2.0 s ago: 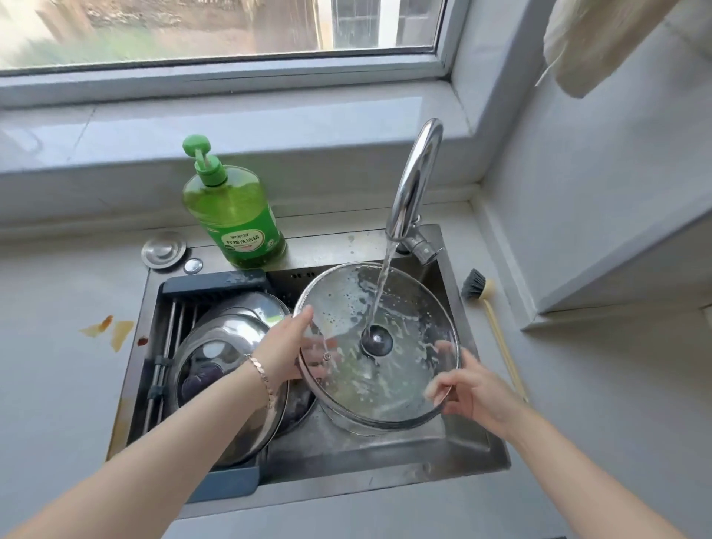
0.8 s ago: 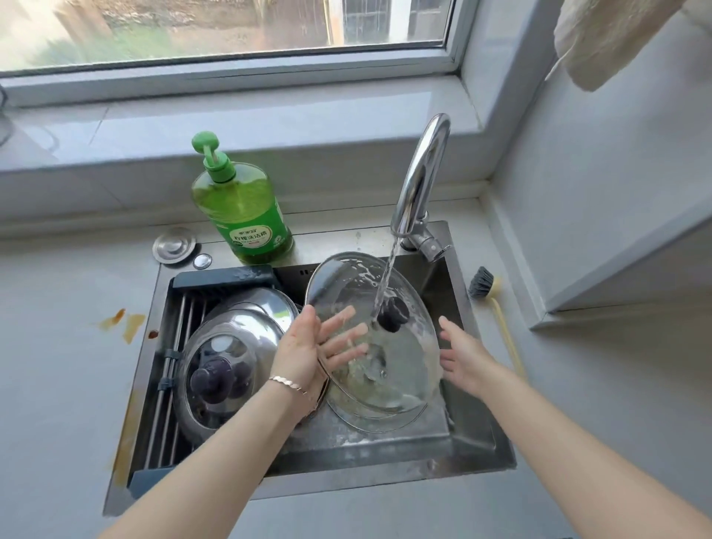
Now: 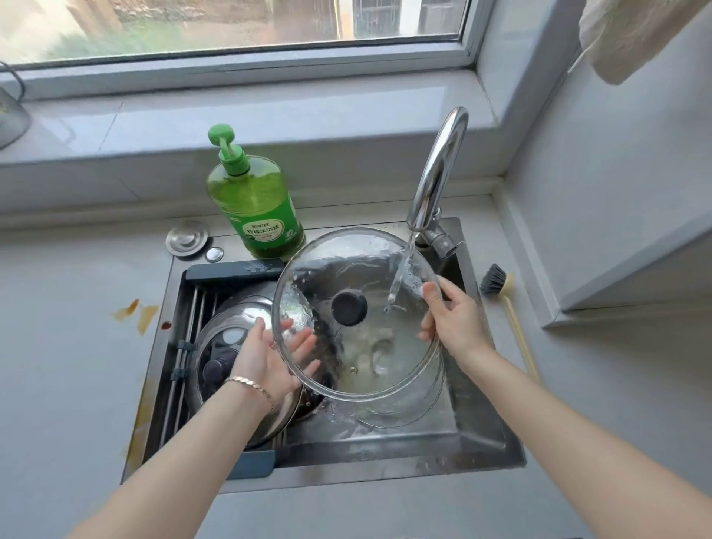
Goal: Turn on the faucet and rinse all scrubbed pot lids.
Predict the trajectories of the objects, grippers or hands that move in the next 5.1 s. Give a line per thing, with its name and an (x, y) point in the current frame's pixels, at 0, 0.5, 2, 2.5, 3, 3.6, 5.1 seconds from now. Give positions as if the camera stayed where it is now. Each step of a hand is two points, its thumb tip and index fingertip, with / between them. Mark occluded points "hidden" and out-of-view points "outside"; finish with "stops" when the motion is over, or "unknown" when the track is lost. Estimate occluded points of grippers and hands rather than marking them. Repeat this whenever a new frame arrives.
glass lid with black knob: (357, 315) (310, 334) (250, 333) (246, 333) (241, 333) (233, 331) (233, 331)
glass lid with round steel knob: (386, 365) (386, 365) (382, 356) (369, 370) (415, 365) (363, 326) (392, 362)
left hand: (265, 315)/(299, 322) (235, 277)/(247, 306) (181, 353)/(216, 354) unknown
right hand: (423, 281)/(418, 271) (390, 320)/(365, 342) (418, 371)/(454, 364) (413, 369)/(415, 363) (474, 334)/(470, 326) (427, 347)/(427, 338) (459, 355)/(452, 348)

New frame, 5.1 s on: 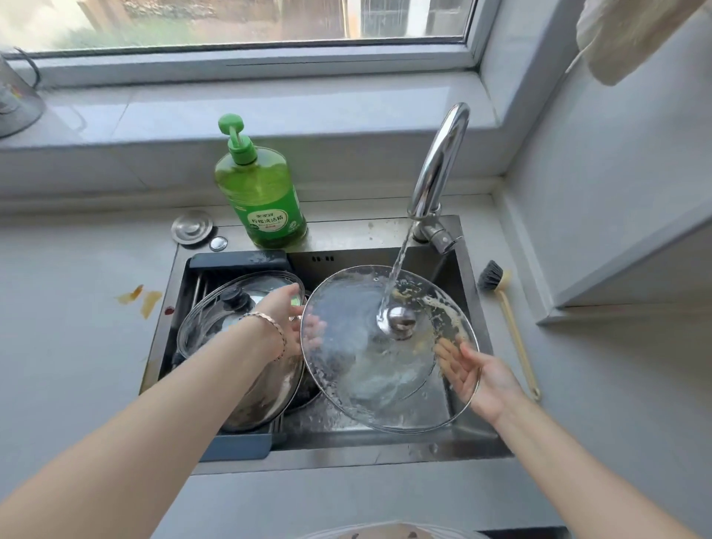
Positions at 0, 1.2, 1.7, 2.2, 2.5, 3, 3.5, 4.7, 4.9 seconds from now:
glass lid with round steel knob: (389, 348) (403, 318) (352, 346) (216, 309) (224, 317) (223, 314) (215, 312) stops
large dark-rimmed glass lid: (384, 356) (384, 356) (384, 356) (384, 356) (384, 356) (384, 356) (382, 344) (384, 341) (374, 319)
left hand: (302, 288)/(318, 314) (311, 309)/(326, 322) (269, 289)/(274, 302) (112, 331)/(135, 327) (140, 349)/(184, 341) (239, 328)/(193, 314) (333, 334)/(347, 330) (304, 288)/(311, 295) (303, 283)/(304, 282)
right hand: (455, 345)/(448, 338) (467, 265)/(461, 271) (419, 347)/(419, 358) (321, 323)/(315, 325) (352, 343)/(345, 343) (396, 365)/(391, 368) (411, 368)/(416, 373) (439, 396)/(437, 364) (423, 377)/(430, 343)

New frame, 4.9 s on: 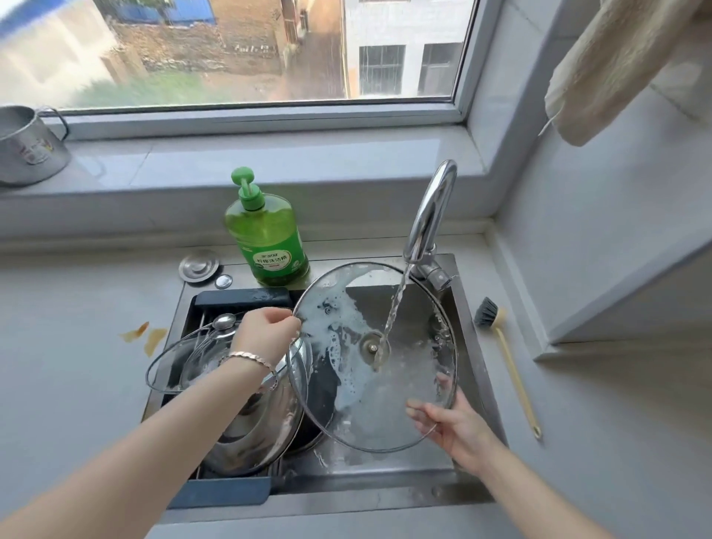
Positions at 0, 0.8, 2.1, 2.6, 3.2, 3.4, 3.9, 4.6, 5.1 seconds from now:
large dark-rimmed glass lid: (373, 357) (408, 381) (404, 346) (345, 365) (366, 374) (325, 355) (210, 332) (216, 333) (211, 337)
left hand: (305, 322)/(306, 321) (436, 423)/(435, 387) (297, 354)/(334, 375) (275, 302)/(303, 325) (274, 351)/(268, 365) (231, 340)/(241, 348) (120, 339)/(132, 339) (182, 326)/(176, 316) (306, 389)/(308, 399)
right hand: (423, 416)/(428, 380) (472, 369)/(466, 363) (479, 315)/(471, 323) (418, 366)/(404, 379) (450, 351)/(449, 364) (409, 345)/(406, 362) (272, 305)/(269, 317) (290, 331)/(292, 340) (361, 404)/(360, 408)

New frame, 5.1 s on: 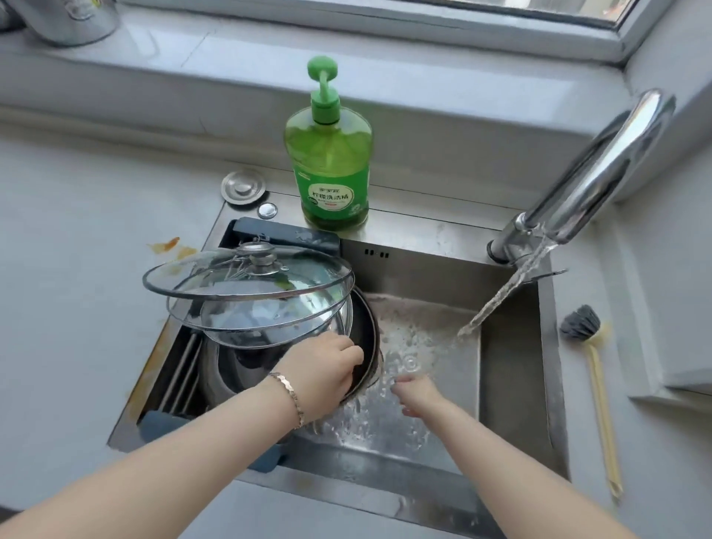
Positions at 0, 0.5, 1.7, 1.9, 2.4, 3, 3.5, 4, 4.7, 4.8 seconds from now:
large steel lid with black knob: (362, 339) (355, 346) (492, 405) (464, 360) (544, 343) (477, 393) (590, 409) (527, 439) (379, 290) (391, 288)
left hand: (346, 364)/(345, 374) (338, 362)/(337, 367) (385, 293)/(381, 310) (377, 247)/(377, 275) (388, 278)/(363, 295) (379, 309)/(375, 325) (424, 279)/(428, 317) (375, 292)/(378, 330) (281, 181)/(293, 210) (282, 193)/(281, 214)
right hand: (396, 386)/(392, 389) (361, 365)/(362, 365) (554, 463)/(537, 424) (501, 429)/(497, 389) (633, 352)/(638, 323) (510, 394)/(514, 372) (564, 372)/(562, 363) (601, 426)/(568, 421) (449, 335)/(436, 329) (466, 328)/(455, 324)

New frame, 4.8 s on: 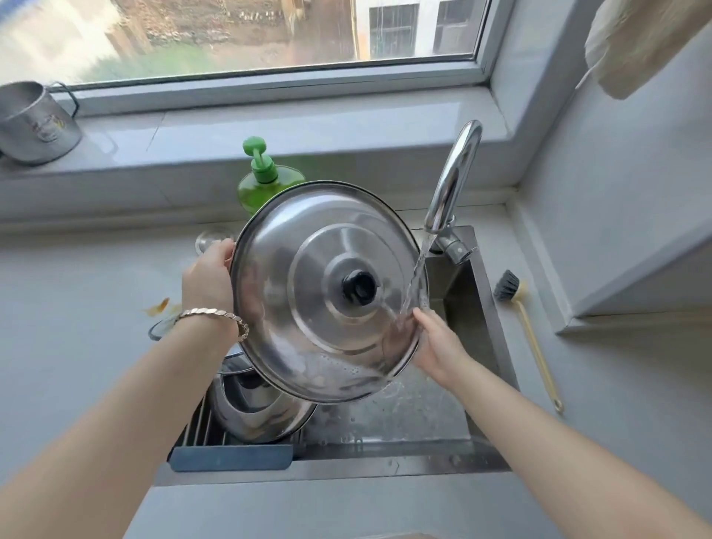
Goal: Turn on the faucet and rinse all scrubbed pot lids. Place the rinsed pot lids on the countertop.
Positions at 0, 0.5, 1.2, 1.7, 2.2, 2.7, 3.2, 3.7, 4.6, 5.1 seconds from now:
large dark-rimmed glass lid: (160, 328) (160, 328) (160, 328) (160, 328) (160, 328) (160, 328) (160, 328) (160, 328) (160, 328) (194, 314)
large steel lid with black knob: (329, 291) (422, 333) (422, 310) (443, 313) (370, 287) (431, 354) (413, 332) (389, 341) (140, 211) (69, 234)
left hand: (241, 244)/(243, 259) (323, 287)/(325, 293) (338, 276)/(346, 277) (374, 253)/(377, 257) (303, 243)/(302, 247) (449, 318)/(421, 301) (387, 295)/(380, 317) (360, 304)/(360, 327) (110, 192)/(108, 234) (55, 220)/(35, 242)
right hand: (410, 310)/(404, 310) (501, 306)/(499, 310) (487, 330)/(489, 331) (490, 347)/(496, 352) (433, 307)/(436, 311) (504, 347)/(500, 354) (487, 244)/(475, 251) (450, 246)/(450, 244) (305, 278)/(299, 278) (217, 282)/(244, 275)

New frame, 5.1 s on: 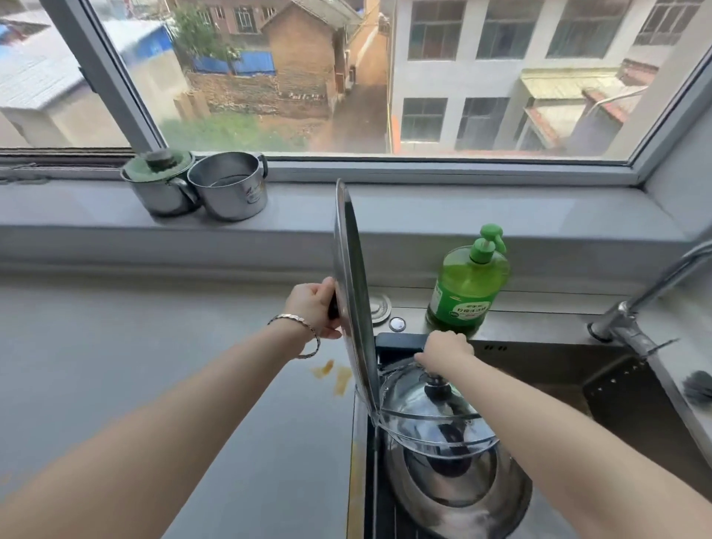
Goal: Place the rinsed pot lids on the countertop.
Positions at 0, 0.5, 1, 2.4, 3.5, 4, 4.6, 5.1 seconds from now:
glass lid with black knob: (437, 418) (437, 418) (437, 418) (437, 418) (437, 418) (437, 418) (438, 408) (429, 406)
glass lid with round steel knob: (437, 407) (437, 407) (437, 407) (437, 407) (437, 407) (442, 402) (391, 370) (251, 380)
large dark-rimmed glass lid: (436, 391) (438, 396) (457, 406) (66, 326) (79, 326) stops
large steel lid with black knob: (356, 302) (326, 305) (280, 380) outside hidden hidden hidden hidden
left hand: (335, 287)/(336, 309) (305, 293)/(305, 313) (247, 340)/(241, 370) outside (233, 385)/(243, 387) (454, 369)/(440, 345) (408, 321)/(397, 330) (263, 336)/(252, 343)
right hand: (416, 353)/(433, 347) (439, 351)/(437, 346) (461, 363)/(469, 374) (59, 304)/(68, 298) (285, 438)/(290, 446) (511, 477)/(503, 484) (430, 379)/(442, 362) (414, 383)/(422, 377)

